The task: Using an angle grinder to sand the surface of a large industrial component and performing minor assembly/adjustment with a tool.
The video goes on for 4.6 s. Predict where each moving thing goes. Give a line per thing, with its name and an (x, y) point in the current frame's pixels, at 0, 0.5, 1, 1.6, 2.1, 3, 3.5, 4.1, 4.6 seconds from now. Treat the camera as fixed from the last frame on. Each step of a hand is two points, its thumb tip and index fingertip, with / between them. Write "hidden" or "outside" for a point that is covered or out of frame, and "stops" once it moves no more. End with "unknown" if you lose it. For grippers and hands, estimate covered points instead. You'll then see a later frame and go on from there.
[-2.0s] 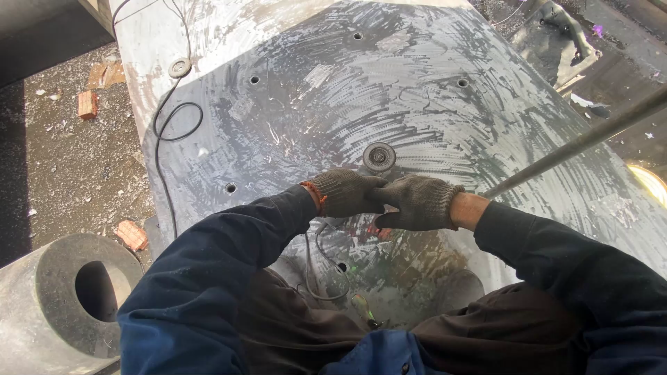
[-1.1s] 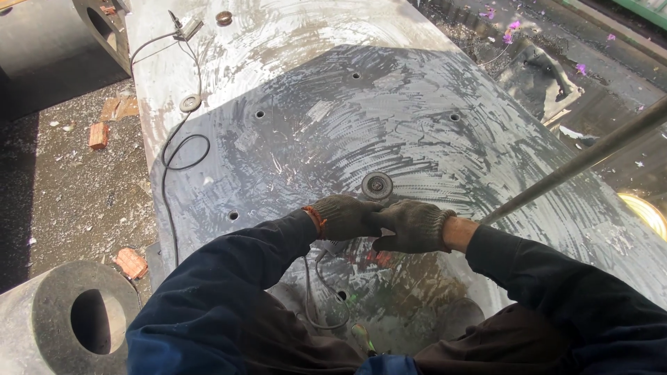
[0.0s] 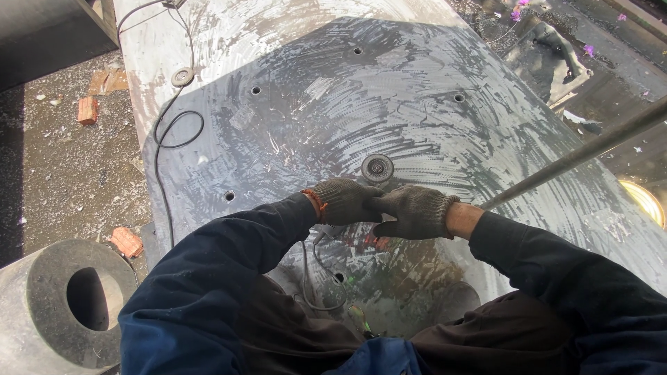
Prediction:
left hand: (380, 223)/(379, 201) (367, 202)/(362, 140) (373, 190)/(348, 122) (362, 174)/(339, 151) (358, 178)/(333, 147) (342, 76)/(293, 30) (358, 205)/(349, 173) (346, 208)/(339, 180) (341, 211)/(334, 184)
right hand: (376, 233)/(367, 212) (386, 234)/(376, 159) (387, 226)/(397, 140) (392, 203)/(405, 135) (395, 200)/(407, 135) (395, 202)/(402, 140) (394, 199)/(398, 138) (399, 199)/(404, 143) (391, 200)/(399, 144)

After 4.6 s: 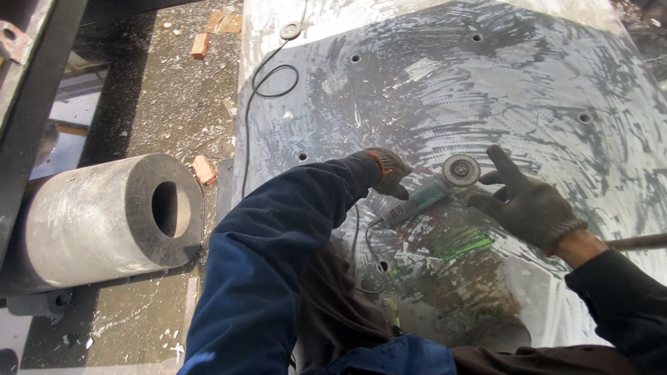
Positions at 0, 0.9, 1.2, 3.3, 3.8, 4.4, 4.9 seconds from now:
left hand: (406, 199)/(404, 170) (397, 197)/(397, 165) (402, 198)/(399, 171) (397, 205)/(383, 186) stops

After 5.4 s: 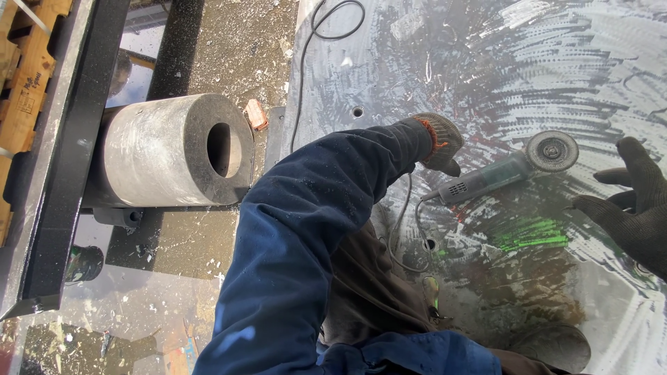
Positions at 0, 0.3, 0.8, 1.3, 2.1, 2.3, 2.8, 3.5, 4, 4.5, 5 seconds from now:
left hand: (456, 172)/(441, 150) (456, 174)/(438, 153) (456, 176)/(439, 158) (437, 169)/(413, 147) (431, 166)/(428, 131) (431, 167)/(428, 131) (435, 173)/(435, 139) (434, 174)/(430, 140) (448, 183)/(457, 141) (443, 181)/(448, 145) (442, 181)/(447, 144)

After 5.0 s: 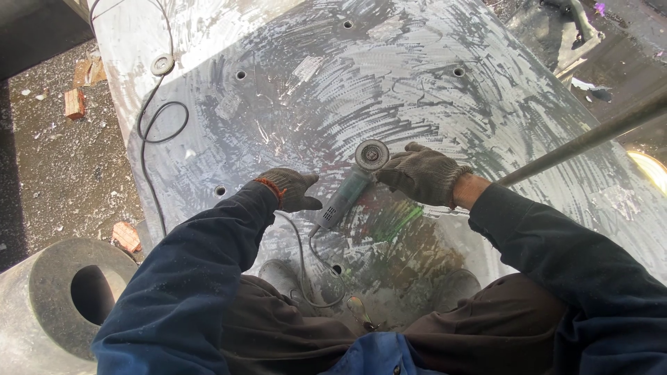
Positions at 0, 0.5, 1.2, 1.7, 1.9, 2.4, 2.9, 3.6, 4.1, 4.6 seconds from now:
left hand: (321, 207)/(313, 176) (322, 206)/(313, 175) (321, 205)/(312, 175) (322, 205)/(311, 175) (321, 205)/(311, 175) (321, 205)/(311, 175) (340, 204)/(329, 134) (342, 185)/(318, 181) (336, 188)/(307, 180) (332, 174)/(306, 184)
right hand: (393, 181)/(376, 178) (402, 179)/(393, 175) (396, 180)/(378, 144) (391, 173)/(383, 127) (391, 174)/(383, 128) (391, 174)/(382, 131) (380, 208)/(364, 158) (379, 184)/(381, 132) (381, 179)/(400, 173) (385, 170)/(402, 171)

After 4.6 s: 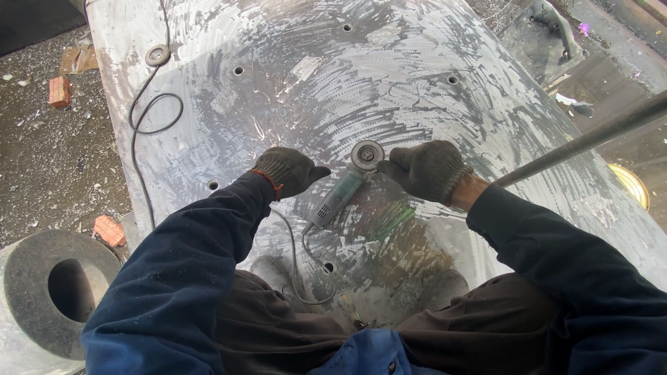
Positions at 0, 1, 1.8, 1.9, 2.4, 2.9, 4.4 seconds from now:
left hand: (328, 173)/(301, 183) (300, 185)/(301, 178) (317, 200)/(303, 181) (316, 201)/(303, 180) (316, 201)/(302, 181) (317, 200)/(302, 181) (339, 192)/(317, 158)
right hand: (382, 171)/(398, 172) (388, 159)/(392, 153) (394, 162)/(381, 145) (392, 165)/(381, 144) (386, 181)/(373, 144) (385, 183)/(377, 135) (379, 194)/(384, 160)

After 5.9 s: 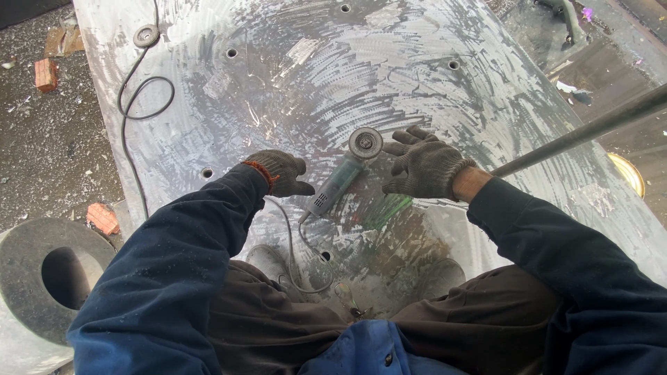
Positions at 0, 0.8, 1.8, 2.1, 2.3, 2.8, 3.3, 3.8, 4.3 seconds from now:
right hand: (386, 194)/(400, 180) (381, 193)/(377, 126) (380, 191)/(376, 123) (381, 194)/(374, 124) (381, 192)/(374, 123) (380, 192)/(374, 125) (380, 197)/(365, 140) (380, 195)/(373, 130) (380, 196)/(374, 129)

